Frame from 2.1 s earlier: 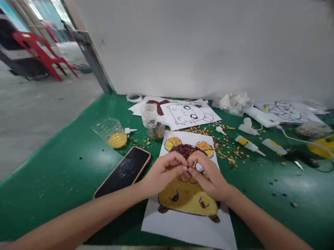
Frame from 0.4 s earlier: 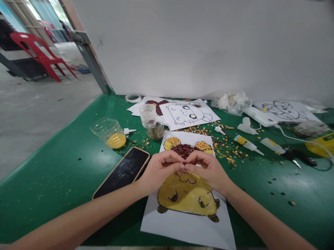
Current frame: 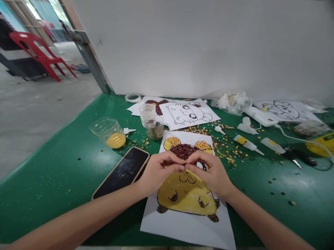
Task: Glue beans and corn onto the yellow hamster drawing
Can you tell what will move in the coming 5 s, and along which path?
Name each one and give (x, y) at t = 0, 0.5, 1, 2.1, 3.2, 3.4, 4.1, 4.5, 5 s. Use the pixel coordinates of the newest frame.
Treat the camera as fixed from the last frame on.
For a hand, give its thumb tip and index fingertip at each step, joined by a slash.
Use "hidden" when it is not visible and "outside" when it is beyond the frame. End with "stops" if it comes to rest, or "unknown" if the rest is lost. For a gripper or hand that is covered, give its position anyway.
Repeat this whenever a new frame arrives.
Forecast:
left hand: (184, 167)/(183, 165) (183, 168)/(183, 167) (183, 167)/(183, 166) (181, 158)/(181, 159) (185, 163)/(184, 162) (185, 162)/(184, 162) stops
right hand: (187, 165)/(188, 166) (188, 166)/(187, 168) (189, 168)/(188, 171) (210, 139)/(208, 126) (191, 162)/(186, 161) (190, 163)/(186, 162) (190, 162)/(187, 164) (189, 162)/(187, 164) (188, 160)/(187, 164)

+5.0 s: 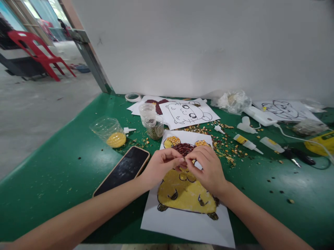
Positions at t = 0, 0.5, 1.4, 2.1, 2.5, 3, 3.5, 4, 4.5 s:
left hand: (186, 159)/(184, 162) (186, 164)/(183, 161) (185, 162)/(187, 166) (185, 161)/(187, 165) (185, 162)/(186, 166) (184, 163)/(187, 167) (185, 159)/(187, 168) (182, 162)/(187, 170) (180, 162)/(185, 171)

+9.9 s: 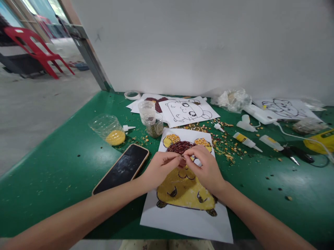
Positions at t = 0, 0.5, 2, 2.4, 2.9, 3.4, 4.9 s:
right hand: (186, 156)/(185, 160) (198, 150)/(198, 159) (186, 158)/(183, 161) stops

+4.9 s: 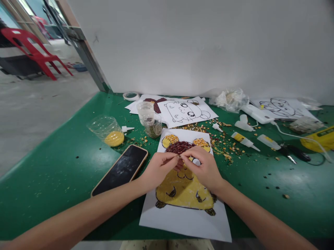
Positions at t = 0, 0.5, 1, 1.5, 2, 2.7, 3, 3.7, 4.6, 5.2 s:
right hand: (184, 156)/(181, 161) (185, 156)/(181, 160) (185, 156)/(182, 160) (186, 155)/(182, 158) (185, 156)/(181, 159) (194, 152)/(193, 159) (209, 136)/(214, 146) (186, 158)/(182, 156) (187, 159)/(184, 162) (187, 159)/(185, 164)

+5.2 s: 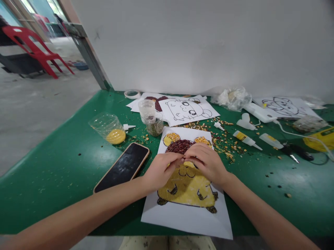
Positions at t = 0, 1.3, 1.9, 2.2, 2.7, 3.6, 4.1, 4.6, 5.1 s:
left hand: (182, 159)/(185, 167) (182, 159)/(183, 168) (182, 159)/(183, 167) (182, 155)/(185, 161) (182, 155)/(185, 161) (183, 156)/(188, 157) (178, 150)/(182, 153) (183, 154)/(185, 157) (180, 152)/(183, 152)
right hand: (189, 157)/(186, 161) (187, 157)/(186, 161) (189, 156)/(187, 162) (192, 149)/(190, 152) (186, 156)/(180, 155) (187, 156)/(184, 157) (192, 148)/(187, 150) (189, 152)/(185, 153) (250, 115)/(245, 116)

